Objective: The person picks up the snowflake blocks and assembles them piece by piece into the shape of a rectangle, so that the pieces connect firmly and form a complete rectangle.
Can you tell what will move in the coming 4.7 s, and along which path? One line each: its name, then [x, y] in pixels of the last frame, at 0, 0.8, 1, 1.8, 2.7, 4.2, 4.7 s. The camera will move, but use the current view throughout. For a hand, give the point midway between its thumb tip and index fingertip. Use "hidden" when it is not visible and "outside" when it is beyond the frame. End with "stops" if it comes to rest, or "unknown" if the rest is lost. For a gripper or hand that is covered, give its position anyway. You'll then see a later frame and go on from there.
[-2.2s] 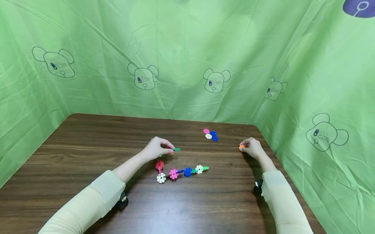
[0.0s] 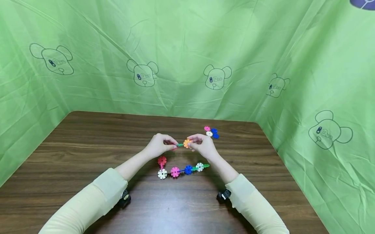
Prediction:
right hand: [187, 143] [185, 143] [185, 143] [185, 146] [204, 136] [211, 135] [209, 134]

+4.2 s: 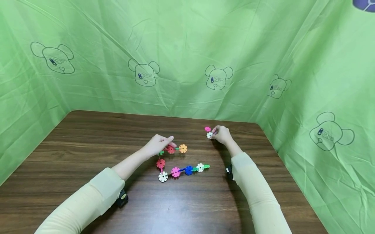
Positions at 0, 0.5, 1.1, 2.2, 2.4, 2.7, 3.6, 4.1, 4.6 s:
white snowflake block: [210, 135] [208, 134] [200, 138] [191, 145] [191, 145] [188, 146] stops
left hand: [173, 143] [173, 143] [174, 149] [177, 149] stops
right hand: [211, 136] [210, 134] [200, 139] [190, 147] [190, 147] [188, 148] [192, 143] [210, 136] [215, 137]

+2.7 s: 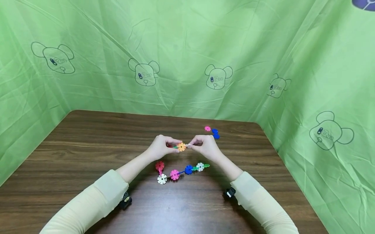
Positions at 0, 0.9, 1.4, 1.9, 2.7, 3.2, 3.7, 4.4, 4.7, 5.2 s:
blue snowflake block: [217, 136] [217, 136] [217, 136] [216, 137] [218, 139] [216, 135] [207, 134] [194, 140] stops
right hand: [188, 147] [192, 142] [210, 135] [215, 137] [217, 140] [213, 137] [204, 135] [193, 139] stops

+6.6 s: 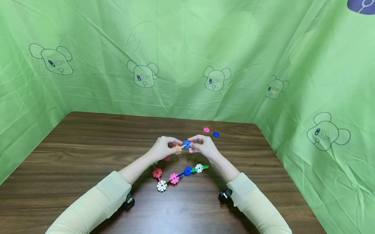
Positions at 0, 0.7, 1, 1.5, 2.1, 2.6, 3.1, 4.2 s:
long multicolored snowflake block chain: [157, 173] [156, 179] stops
orange snowflake block: [177, 150] [174, 154] [173, 154] stops
dark blue snowflake block: [216, 134] [216, 134] [216, 134] [216, 134] [216, 134] [217, 135] [215, 137] [199, 137]
right hand: [188, 143] [187, 144] [195, 141] [211, 133] [215, 134] [216, 136] [214, 137] [199, 139]

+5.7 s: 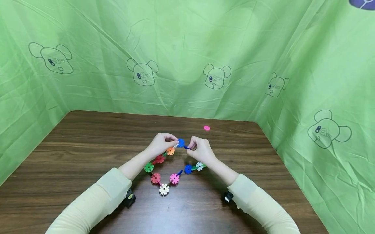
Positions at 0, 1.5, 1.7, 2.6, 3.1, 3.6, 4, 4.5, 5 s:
long multicolored snowflake block chain: [156, 178] [159, 184] [162, 184] [161, 187] [162, 188] stops
orange snowflake block: [171, 151] [168, 153] [168, 152] [160, 156] [156, 158] stops
white snowflake block: [176, 146] [173, 145] [172, 144] [162, 149] [159, 150] stops
blue snowflake block: [180, 143] [177, 142] [176, 141] [164, 144] [161, 145] stops
dark blue snowflake block: [187, 148] [181, 145] [180, 144] [170, 145] [166, 147] stops
pink snowflake block: [206, 128] [206, 128] [206, 128] [206, 128] [206, 129] [206, 133] [204, 132] [194, 134] [179, 141]
left hand: [178, 143] [173, 143] [172, 143] [161, 144] [156, 146] stops
right hand: [188, 150] [181, 147] [179, 146] [204, 131] [205, 129] [204, 134] [203, 134] [192, 135] [178, 142]

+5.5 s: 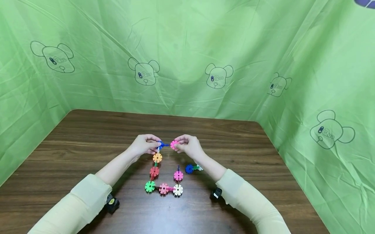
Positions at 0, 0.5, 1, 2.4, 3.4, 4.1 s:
long multicolored snowflake block chain: [164, 189] [166, 188] [169, 183] stops
right hand: [173, 144] [173, 142] [174, 138] [175, 143] [180, 145] [191, 169]

